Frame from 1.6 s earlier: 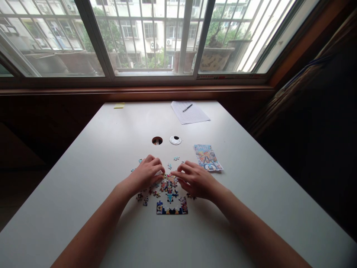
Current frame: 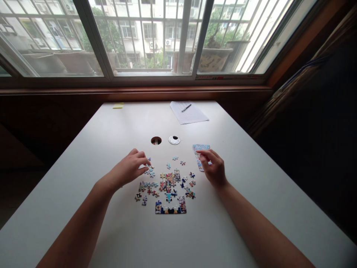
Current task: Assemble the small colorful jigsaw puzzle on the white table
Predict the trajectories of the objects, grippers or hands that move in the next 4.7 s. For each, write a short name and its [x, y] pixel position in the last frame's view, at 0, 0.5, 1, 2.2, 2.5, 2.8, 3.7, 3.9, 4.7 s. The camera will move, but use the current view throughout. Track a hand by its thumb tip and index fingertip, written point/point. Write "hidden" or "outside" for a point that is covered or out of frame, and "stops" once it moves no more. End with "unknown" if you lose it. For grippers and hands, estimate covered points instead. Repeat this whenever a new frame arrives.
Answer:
yellow puzzle piece: [162, 176] [163, 176] [163, 176] [160, 170] [160, 166] stops
left hand: [149, 169]/[151, 167] [161, 179]/[163, 173] [163, 177]/[162, 174] [159, 171]/[159, 169] [160, 167]/[160, 164] [159, 167]/[161, 163] [134, 166]/[137, 164] [136, 180]/[139, 177] [141, 191]/[148, 184]
right hand: [202, 155]/[196, 153] [175, 181]/[169, 176] [174, 184]/[167, 178] [174, 184]/[167, 178] [175, 184]/[166, 178] [174, 186]/[167, 178] [194, 164]/[185, 161] [199, 159]/[190, 159] [199, 157]/[189, 158]

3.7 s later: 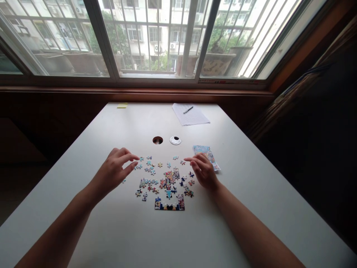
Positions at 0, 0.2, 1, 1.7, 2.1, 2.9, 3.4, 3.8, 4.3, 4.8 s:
left hand: [136, 162]/[139, 161] [137, 177]/[140, 174] [142, 187]/[149, 181] [154, 191]/[155, 189] [153, 190]/[154, 189] [149, 192]/[154, 191] [149, 191]/[154, 191] [148, 191]/[154, 191] [145, 186]/[151, 183] [145, 186]/[151, 184]
right hand: [193, 163]/[184, 160] [198, 159]/[189, 158] [198, 157]/[189, 157] [197, 158]/[189, 159] [196, 158]/[189, 159] [196, 157]/[189, 159] [219, 151]/[207, 154] [245, 151]/[229, 150] [261, 156]/[259, 151] [256, 155]/[259, 151]

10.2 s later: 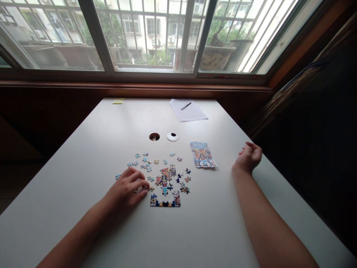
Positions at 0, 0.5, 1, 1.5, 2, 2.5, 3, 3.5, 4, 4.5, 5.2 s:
orange multicolored puzzle piece: [152, 188] [152, 188] [152, 188] [151, 189] [150, 189] [152, 171] stops
left hand: [145, 190]/[149, 187] [146, 190]/[150, 188] [147, 189]/[150, 187] [147, 188]/[149, 187] [147, 187]/[148, 189] [150, 170]/[151, 171] [154, 170]/[154, 171] [154, 170]/[154, 172] [145, 164]/[145, 164] [104, 156]/[106, 154] [99, 159]/[100, 156]
right hand: [245, 148]/[246, 144] [246, 148]/[246, 144] [246, 148]/[246, 144] [246, 148]/[246, 144] [245, 148]/[245, 143] [244, 147]/[245, 143] [244, 147]/[244, 143] [244, 147]/[244, 143] [244, 147]/[244, 143] [244, 147]/[244, 143] [229, 144]/[227, 141]

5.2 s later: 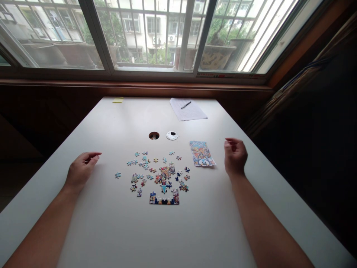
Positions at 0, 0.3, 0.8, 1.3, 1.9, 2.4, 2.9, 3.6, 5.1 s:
right hand: [227, 143]/[226, 140] [202, 154]/[199, 152] [196, 163]/[194, 165] [194, 169]/[194, 171] [195, 185]/[190, 187] [194, 189]/[191, 189] [187, 189]/[194, 187] [187, 190]/[194, 188] [195, 193]/[190, 190]

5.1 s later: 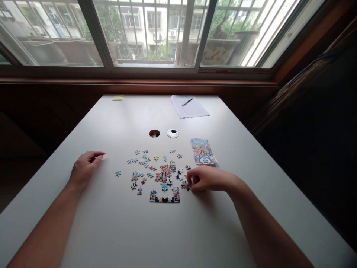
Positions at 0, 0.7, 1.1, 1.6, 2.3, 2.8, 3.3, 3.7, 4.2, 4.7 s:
assembled U-shaped puzzle border section: [165, 199] [165, 199] [165, 199] [165, 199] [165, 199] [166, 198] [166, 206] stops
left hand: [102, 157]/[105, 155] [103, 157]/[105, 155] [102, 157]/[105, 154] [104, 158]/[106, 156] [111, 160]/[116, 158] [164, 207]/[173, 199] [169, 213]/[179, 199] stops
right hand: [196, 191]/[191, 188] [196, 189]/[192, 188] [195, 190]/[191, 186] [192, 193]/[185, 181] [190, 191]/[187, 184] [190, 191]/[187, 184] [190, 192]/[189, 186] [188, 191]/[188, 186] [184, 189]/[184, 185] [184, 191]/[183, 186]

